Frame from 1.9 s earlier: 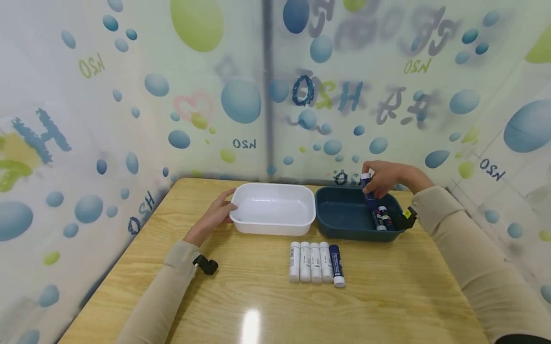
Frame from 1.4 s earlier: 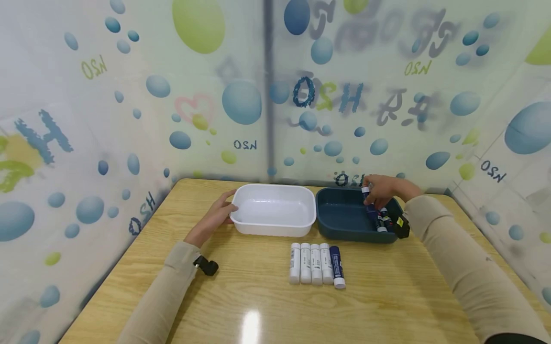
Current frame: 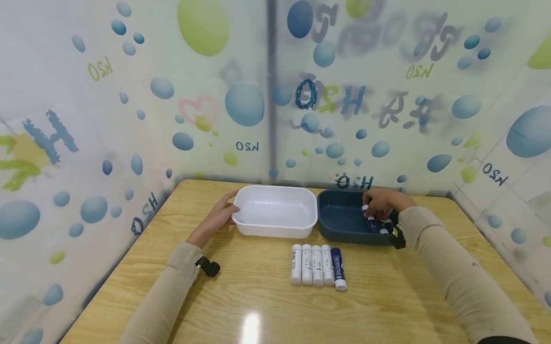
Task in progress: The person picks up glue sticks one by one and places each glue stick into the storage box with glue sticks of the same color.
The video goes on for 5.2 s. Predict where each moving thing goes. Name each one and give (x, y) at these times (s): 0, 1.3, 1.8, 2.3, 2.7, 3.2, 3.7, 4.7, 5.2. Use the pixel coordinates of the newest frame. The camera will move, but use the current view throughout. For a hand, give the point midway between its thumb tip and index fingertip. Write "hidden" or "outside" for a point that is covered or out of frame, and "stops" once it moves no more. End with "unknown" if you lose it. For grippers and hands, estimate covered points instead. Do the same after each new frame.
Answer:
right hand: (360, 212) (362, 216) (359, 208) (347, 209) (350, 222) (350, 236) (346, 247) (346, 256) (345, 259)

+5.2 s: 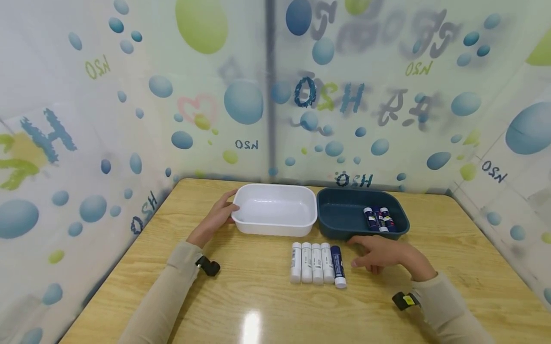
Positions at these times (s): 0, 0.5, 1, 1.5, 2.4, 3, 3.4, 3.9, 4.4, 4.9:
dark blue glue stick: (337, 267) (337, 267) (337, 267) (337, 267) (338, 266) (341, 267) (349, 263) (358, 265) stops
right hand: (345, 257) (344, 257) (343, 254) (339, 252) (333, 254) (333, 259) (339, 260) (343, 260) stops

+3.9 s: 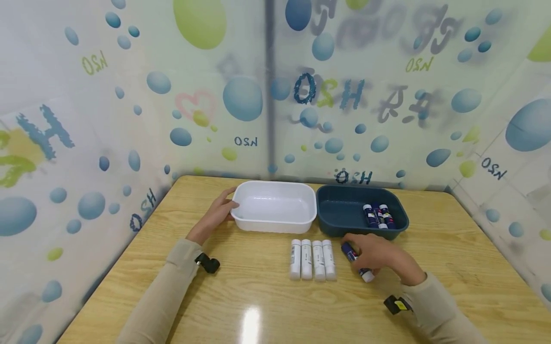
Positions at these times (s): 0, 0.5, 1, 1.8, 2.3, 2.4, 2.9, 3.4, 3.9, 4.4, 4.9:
dark blue glue stick: (357, 262) (360, 262) (361, 260) (361, 259) (359, 260) (359, 260) (359, 260) (361, 254) (366, 231) (365, 197) (362, 203)
right hand: (342, 257) (344, 259) (344, 257) (344, 256) (344, 256) (344, 256) (344, 256) (345, 249) (350, 224) (352, 189) (349, 196)

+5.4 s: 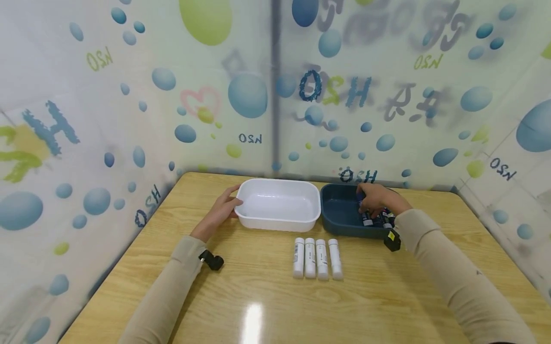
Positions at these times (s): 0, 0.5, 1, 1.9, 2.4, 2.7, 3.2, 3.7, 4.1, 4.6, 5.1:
right hand: (353, 202) (354, 204) (353, 205) (353, 206) (353, 196) (348, 209) (340, 226) (331, 236) (329, 239) (326, 248) (327, 251)

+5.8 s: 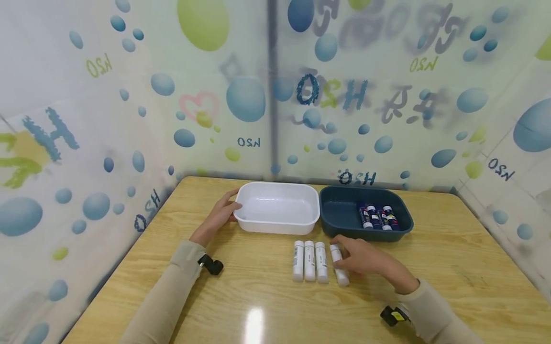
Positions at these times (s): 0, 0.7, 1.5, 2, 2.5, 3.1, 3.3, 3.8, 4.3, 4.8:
white glue stick: (339, 265) (340, 265) (341, 265) (342, 266) (343, 262) (340, 237) (335, 223) (318, 193) (308, 184) (307, 192)
right hand: (327, 255) (327, 257) (328, 259) (328, 259) (329, 254) (329, 227) (326, 214) (309, 184) (300, 178) (298, 187)

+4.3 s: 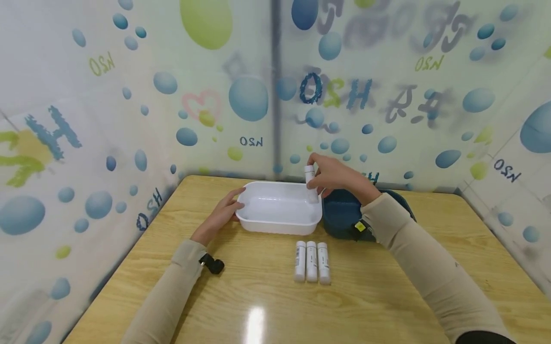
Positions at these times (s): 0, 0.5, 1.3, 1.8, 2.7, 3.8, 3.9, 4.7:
white glue stick: (311, 184) (310, 191) (306, 204) (306, 211) stops
right hand: (302, 178) (301, 187) (297, 196) (298, 204) (296, 204) (317, 240) (319, 244) (321, 244)

